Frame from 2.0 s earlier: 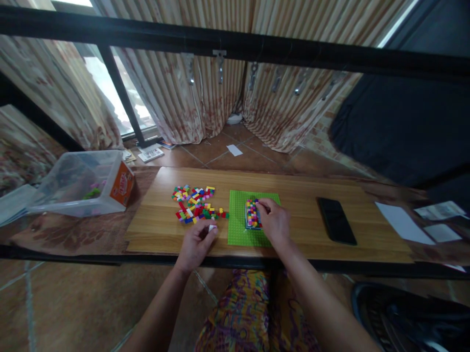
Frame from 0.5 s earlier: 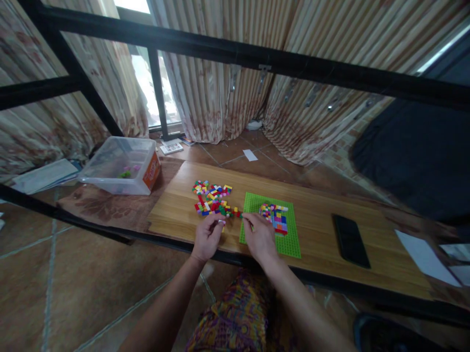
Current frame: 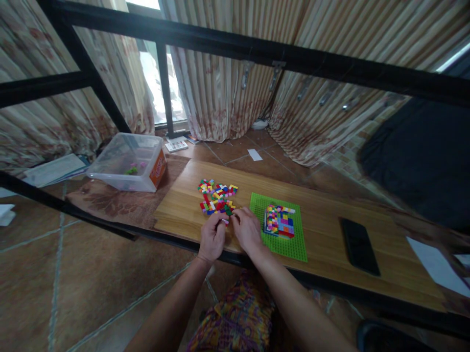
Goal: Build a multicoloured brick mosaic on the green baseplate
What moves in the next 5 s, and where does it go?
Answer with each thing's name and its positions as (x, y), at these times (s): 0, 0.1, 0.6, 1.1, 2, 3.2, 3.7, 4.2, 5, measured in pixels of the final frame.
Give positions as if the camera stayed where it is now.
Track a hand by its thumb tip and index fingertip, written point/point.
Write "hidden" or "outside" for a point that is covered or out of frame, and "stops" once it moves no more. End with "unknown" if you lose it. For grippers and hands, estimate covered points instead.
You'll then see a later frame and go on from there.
white, pink and yellow brick piece: (224, 221) (224, 221) (232, 222) (238, 225) (238, 224) (237, 226) stops
left hand: (223, 221)/(229, 220) (223, 221)/(229, 220) (233, 225)/(235, 220) (234, 225)/(237, 220) (233, 226)/(238, 223) (232, 227)/(237, 225) (232, 226)/(238, 225) (232, 228)/(239, 225) (233, 230)/(240, 226)
right hand: (234, 216)/(229, 215) (235, 216)/(230, 216) (280, 220)/(279, 217) (286, 210)/(284, 212) (284, 211)/(280, 210) (291, 213)/(286, 210) (279, 203)/(274, 209) (278, 204)/(275, 207) (227, 191)/(222, 189)

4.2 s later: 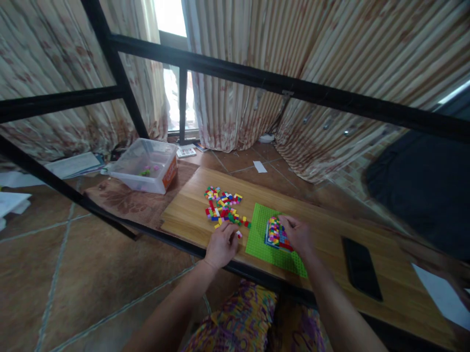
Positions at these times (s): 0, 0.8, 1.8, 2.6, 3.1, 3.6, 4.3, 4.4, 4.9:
small blue brick: hidden hidden (243, 216) (257, 229) (273, 239) (284, 247) (305, 278) (310, 282) (307, 286)
small yellow brick: (245, 219) (245, 219) (245, 219) (245, 219) (249, 224) (255, 230) (295, 273) (298, 278) (301, 284)
left hand: (234, 235)/(241, 233) (236, 237)/(242, 235) (235, 238)/(242, 235) (231, 232)/(237, 226) (240, 219)/(245, 219) (254, 233)/(257, 230) (297, 283)/(300, 274) (302, 287)/(304, 277) (308, 297)/(304, 286)
right hand: (281, 217)/(277, 219) (232, 200)/(228, 197) (245, 218)/(238, 216) (258, 229)/(252, 225) (275, 239)/(271, 232) (287, 246)/(282, 242) (309, 280)/(302, 269) (313, 285)/(307, 274) (316, 295)/(304, 275)

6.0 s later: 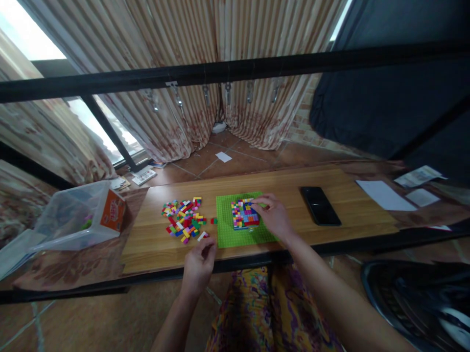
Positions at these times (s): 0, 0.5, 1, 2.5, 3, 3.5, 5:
left hand: (216, 246)/(218, 244) (213, 245)/(215, 244) (213, 246)/(215, 244) (214, 251)/(219, 248) (213, 250)/(217, 246) (177, 240)/(180, 233) (160, 224)/(164, 218)

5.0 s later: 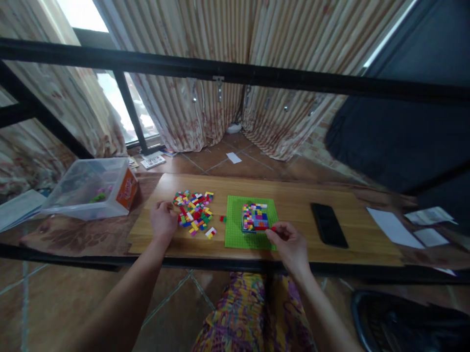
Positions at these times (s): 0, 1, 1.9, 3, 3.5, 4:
right hand: (266, 229)/(272, 228) (265, 209)/(262, 208) (270, 203)/(271, 200) (262, 201)/(258, 204) (265, 200)/(259, 209) (264, 205)/(258, 205)

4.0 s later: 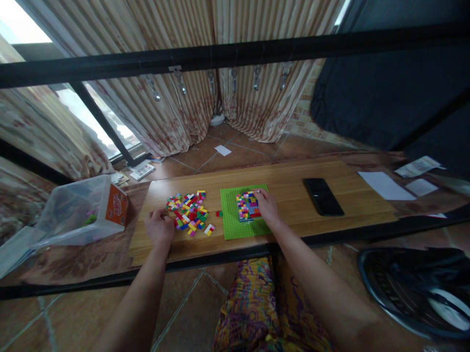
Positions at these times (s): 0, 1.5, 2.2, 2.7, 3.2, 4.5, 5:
red and green brick piece: (219, 213) (219, 213) (219, 213) (219, 213) (219, 213) (220, 220) (265, 198)
right hand: (256, 192)/(251, 194) (252, 190)/(251, 195) (244, 191)/(248, 196) unknown

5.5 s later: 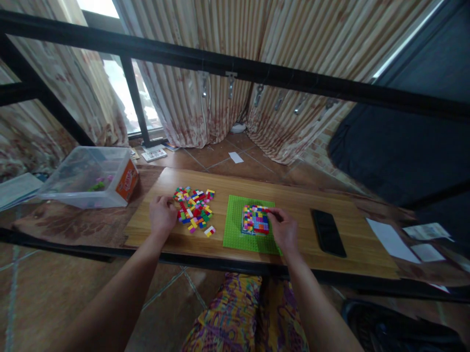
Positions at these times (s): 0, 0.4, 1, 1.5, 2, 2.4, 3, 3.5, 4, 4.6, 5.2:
right hand: (269, 213)/(266, 212) (269, 213)/(267, 211) (268, 210)/(268, 210) (265, 206)/(264, 208) (263, 206)/(262, 208) (263, 206)/(262, 207) (266, 208)/(262, 209) (266, 208)/(262, 209) (275, 207)/(263, 209) stops

